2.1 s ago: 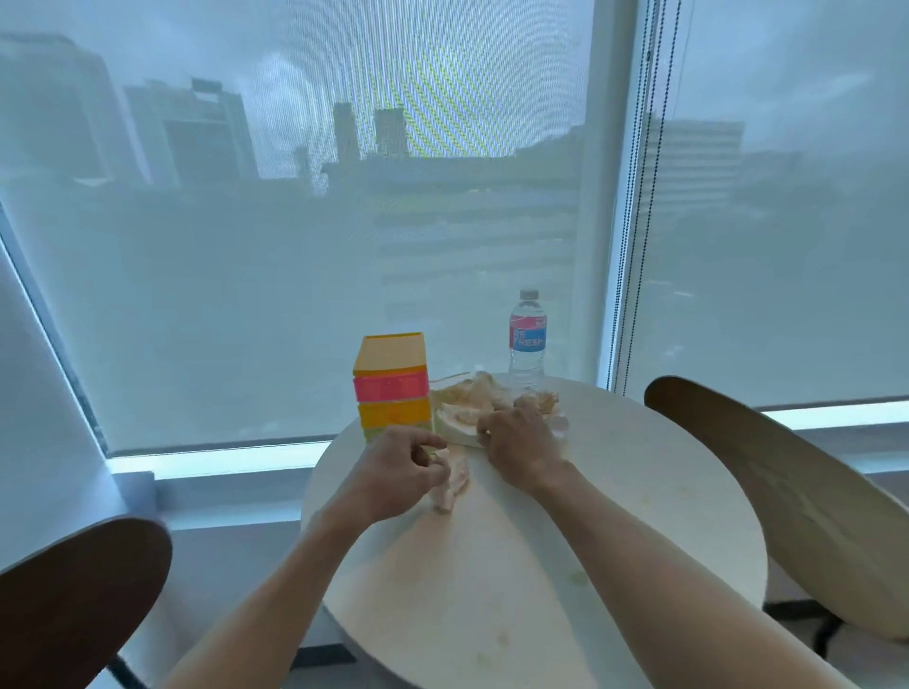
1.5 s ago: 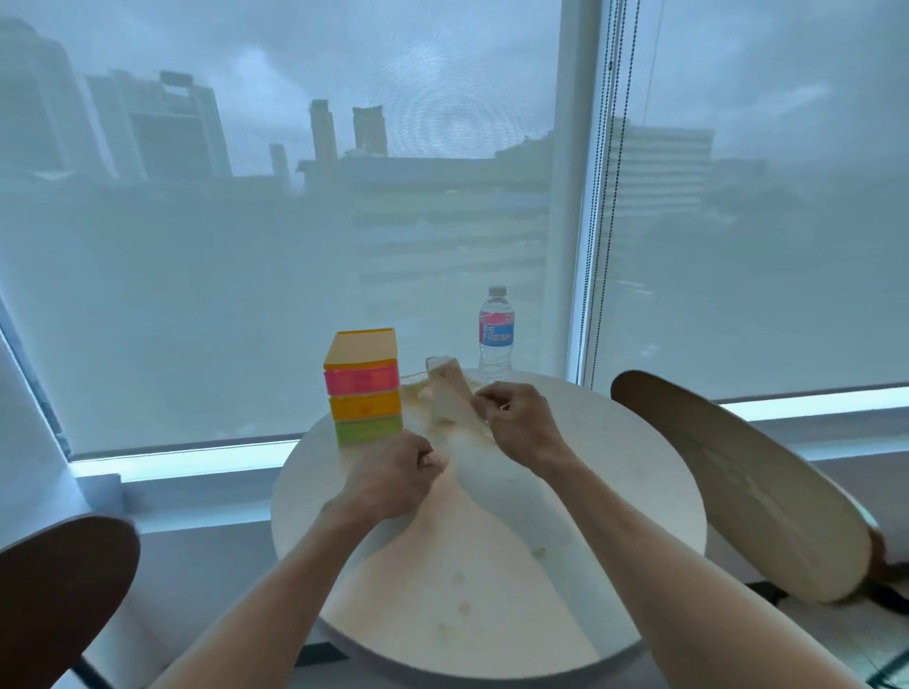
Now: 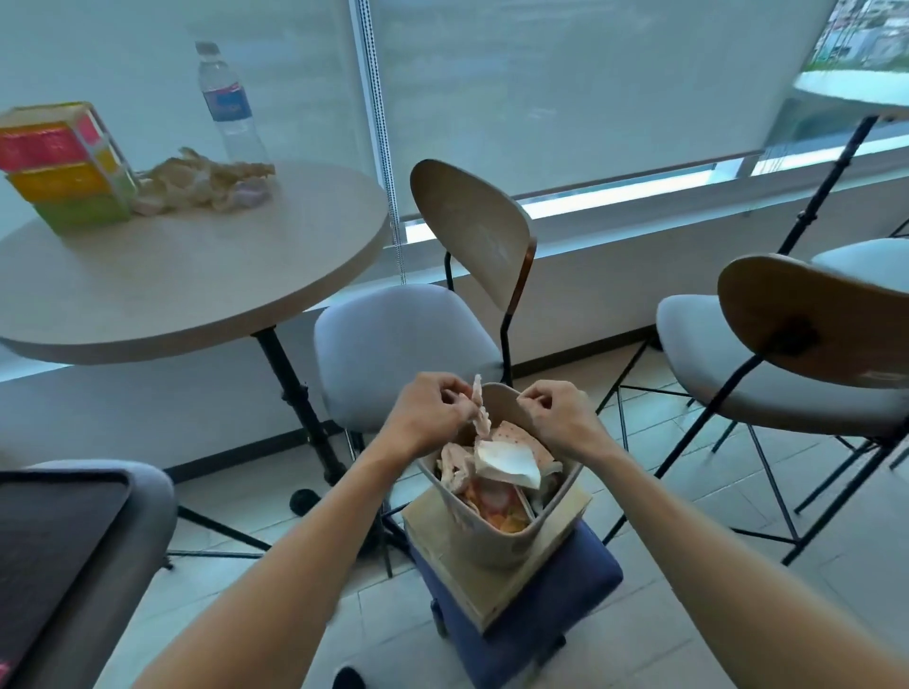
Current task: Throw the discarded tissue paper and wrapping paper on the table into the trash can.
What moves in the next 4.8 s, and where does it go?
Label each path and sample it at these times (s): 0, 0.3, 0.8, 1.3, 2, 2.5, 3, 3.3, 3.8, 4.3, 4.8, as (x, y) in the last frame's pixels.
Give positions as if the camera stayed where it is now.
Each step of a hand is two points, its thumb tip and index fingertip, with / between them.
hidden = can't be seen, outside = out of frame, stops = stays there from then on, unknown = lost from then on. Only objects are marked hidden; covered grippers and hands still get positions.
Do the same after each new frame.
crumpled pinkish tissue: (480, 409) (458, 469) stops
small white paper piece: (250, 192) (250, 192) (250, 192) (250, 192) (219, 187) (157, 191) (177, 201) (211, 197) (355, 215) (482, 357) (471, 437)
white tissue strip: hidden hidden hidden hidden hidden (230, 191) (222, 152) (241, 125) (392, 214) (498, 379) (492, 425)
left hand: (473, 406)/(482, 404) (473, 398)/(470, 380) (339, 227)/(343, 221) (178, 190)/(178, 184) (164, 182)/(163, 158) (129, 178)/(129, 177) (139, 181)/(139, 181) (168, 178)/(167, 176) (321, 194)/(318, 192) (476, 346)/(474, 342) (477, 391)/(478, 381)
right hand: (521, 396)/(513, 403) (498, 366)/(491, 369) (371, 222)/(366, 230) (249, 191)/(256, 169) (210, 170)/(205, 166) (219, 180)/(206, 155) (205, 118)/(199, 117) (237, 94)/(219, 87) (390, 186)/(380, 181) (505, 359)/(498, 357) (512, 374)/(493, 364)

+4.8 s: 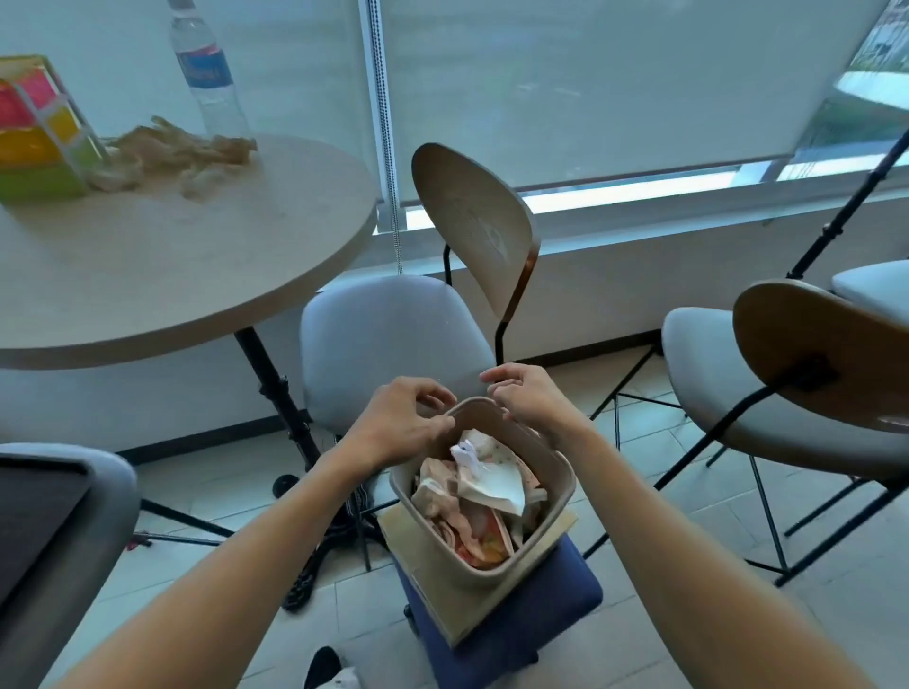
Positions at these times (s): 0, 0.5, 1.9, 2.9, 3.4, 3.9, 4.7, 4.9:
large crumpled tissue: (173, 156) (173, 156) (190, 153) (261, 202) (334, 194) (445, 362) (468, 470) (468, 470)
left hand: (456, 417)/(458, 403) (314, 218)/(318, 210) (113, 150)/(118, 155) (194, 179)/(200, 183) (280, 227)/(283, 234) (393, 355)/(395, 358) (425, 404)/(426, 379) (376, 318)/(380, 299)
right hand: (498, 394)/(479, 383) (355, 219)/(341, 207) (224, 146)/(223, 123) (259, 150)/(275, 153) (375, 143)/(373, 144) (497, 340)/(498, 345) (457, 385)/(456, 382) (404, 314)/(401, 310)

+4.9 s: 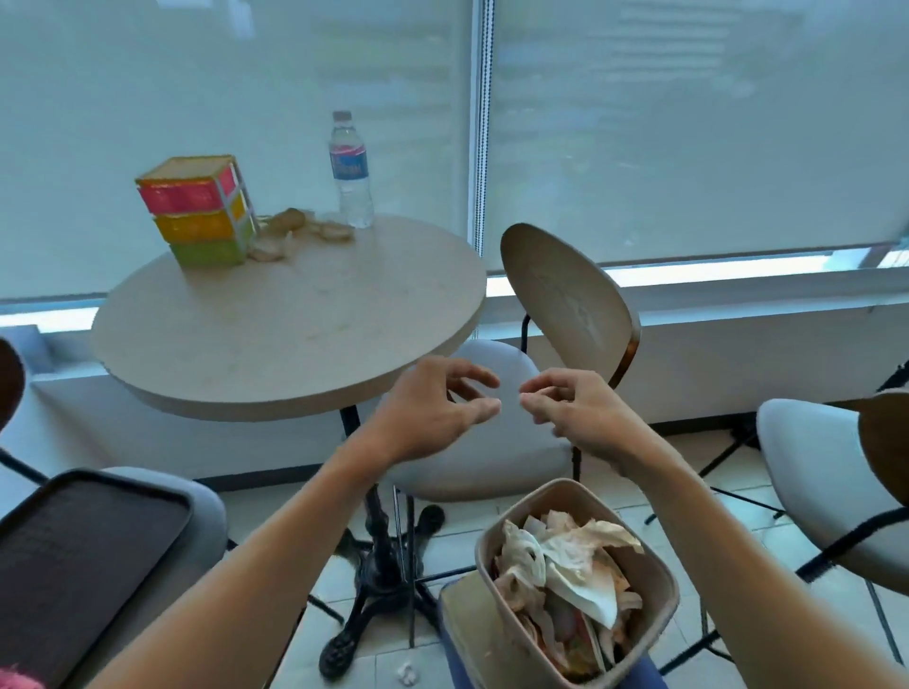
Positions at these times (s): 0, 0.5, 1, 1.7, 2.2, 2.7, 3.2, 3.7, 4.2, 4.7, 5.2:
tiny white tissue scrap: (408, 673) (408, 673) (408, 673) (408, 673) (408, 673) (408, 673) (408, 673) (397, 669) (370, 674) (334, 660) (477, 557)
small tissue wad: (267, 250) (265, 252) (264, 253) (240, 252) (228, 429) (284, 610) (332, 655) (349, 647) (341, 644) (313, 621) (410, 536)
left hand: (502, 400)/(503, 381) (287, 257)/(289, 250) (227, 257)/(227, 251) (239, 251)/(238, 234) (231, 436)/(232, 420) (288, 611)/(290, 608) (333, 652)/(331, 649) (349, 647)/(348, 642) (343, 644)/(340, 640) (317, 619)/(313, 615) (411, 536)/(411, 531)
right hand: (521, 395)/(516, 390) (327, 241)/(327, 244) (257, 252)/(263, 237) (238, 266)/(240, 265) (236, 432)/(237, 434) (285, 613)/(289, 616) (386, 673)/(385, 680) (402, 675)/(396, 654) (366, 677)/(366, 677) (335, 666)/(335, 667) (474, 560)/(478, 552)

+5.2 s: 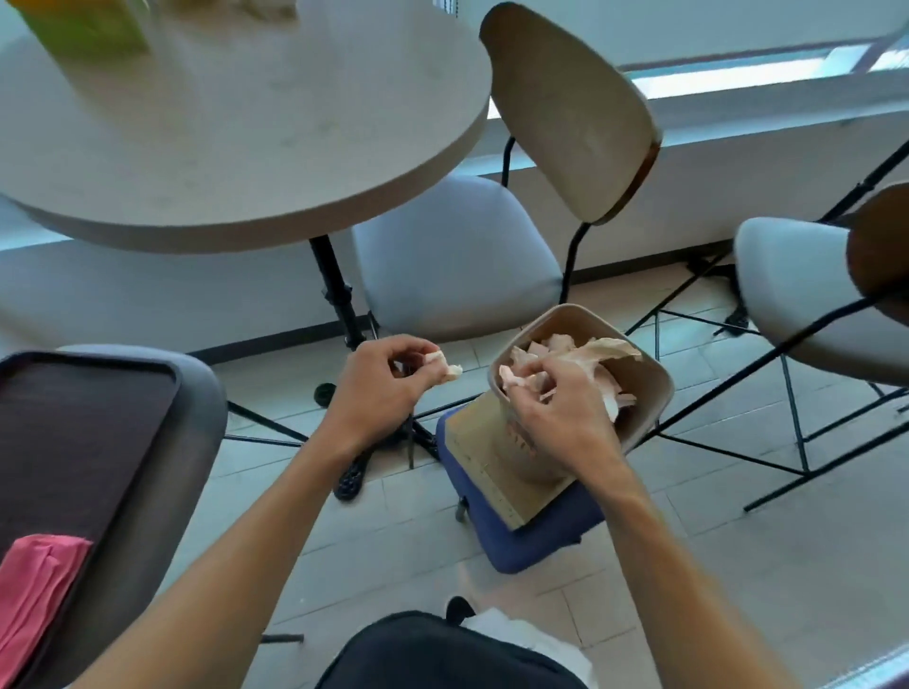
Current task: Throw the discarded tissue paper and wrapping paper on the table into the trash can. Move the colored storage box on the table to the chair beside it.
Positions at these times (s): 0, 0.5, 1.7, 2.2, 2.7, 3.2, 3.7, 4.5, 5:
small tissue wad: (442, 365) (547, 364) hidden hidden hidden hidden hidden hidden hidden
twisted beige tissue: outside outside outside outside outside (166, 2) (372, 27) (582, 334) hidden
dotted beige wrapping paper: outside outside outside outside outside outside outside (631, 362) (618, 388)
left hand: (446, 364)/(445, 360) (563, 365)/(557, 338) outside outside outside outside (373, 11)/(380, 10) (590, 345)/(594, 326) (578, 340)/(575, 308)
right hand: (509, 379)/(511, 373) (616, 334)/(614, 335) outside outside outside outside outside (638, 363)/(631, 359) (617, 304)/(612, 297)

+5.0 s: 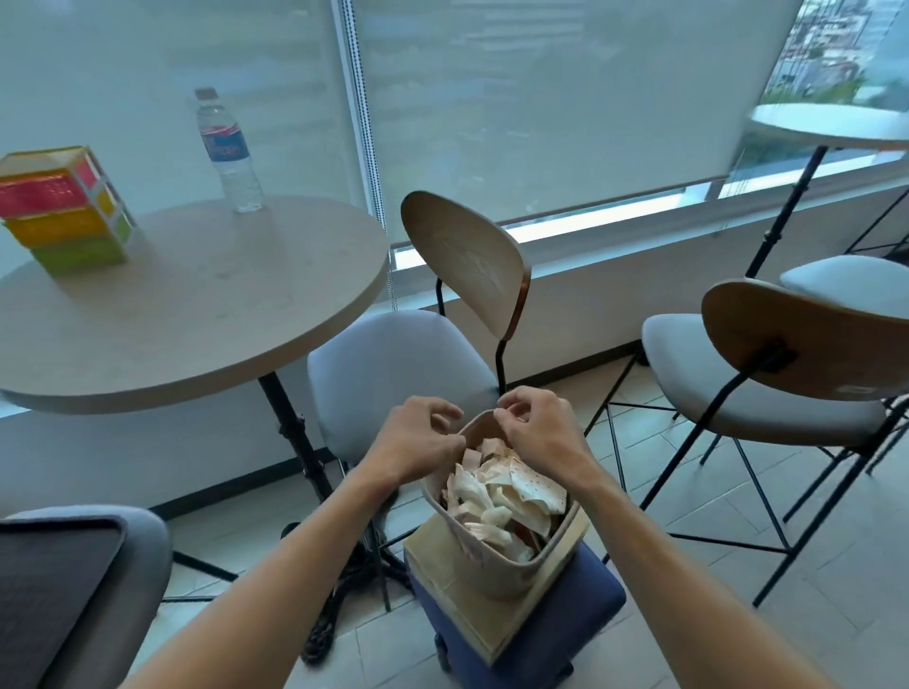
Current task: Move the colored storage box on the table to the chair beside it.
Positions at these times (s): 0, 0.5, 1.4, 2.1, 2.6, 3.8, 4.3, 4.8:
colored storage box: (65, 209) (65, 209) (65, 209) (58, 211) outside outside outside outside
left hand: (466, 441)/(465, 414) (283, 289)/(290, 275) outside outside/(10, 195) outside outside outside outside
right hand: (497, 406)/(496, 401) (316, 268)/(319, 263) (44, 147)/(111, 194) (48, 156)/(79, 207) outside outside outside outside

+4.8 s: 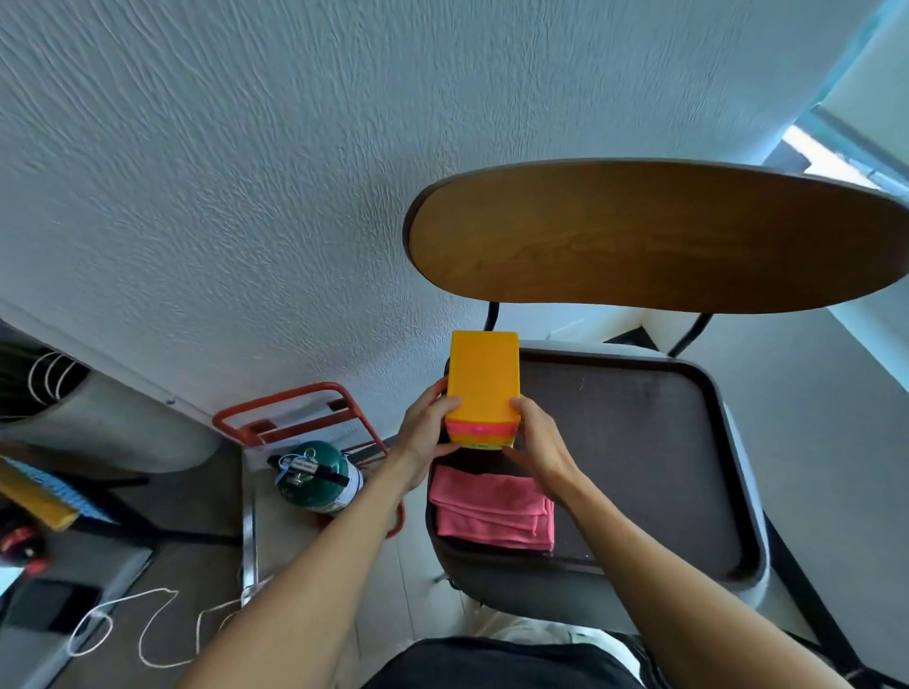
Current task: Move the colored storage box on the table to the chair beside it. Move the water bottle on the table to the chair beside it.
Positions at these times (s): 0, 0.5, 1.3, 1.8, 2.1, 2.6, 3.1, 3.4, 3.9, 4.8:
left hand: (461, 394)/(459, 376) (467, 383)/(464, 366) (475, 416)/(463, 390) (470, 467)/(444, 425) (505, 506)/(501, 478) outside unknown
right hand: (513, 398)/(495, 398) (517, 388)/(503, 387) (510, 425)/(518, 400) (535, 481)/(553, 446) (575, 517)/(585, 487) outside unknown

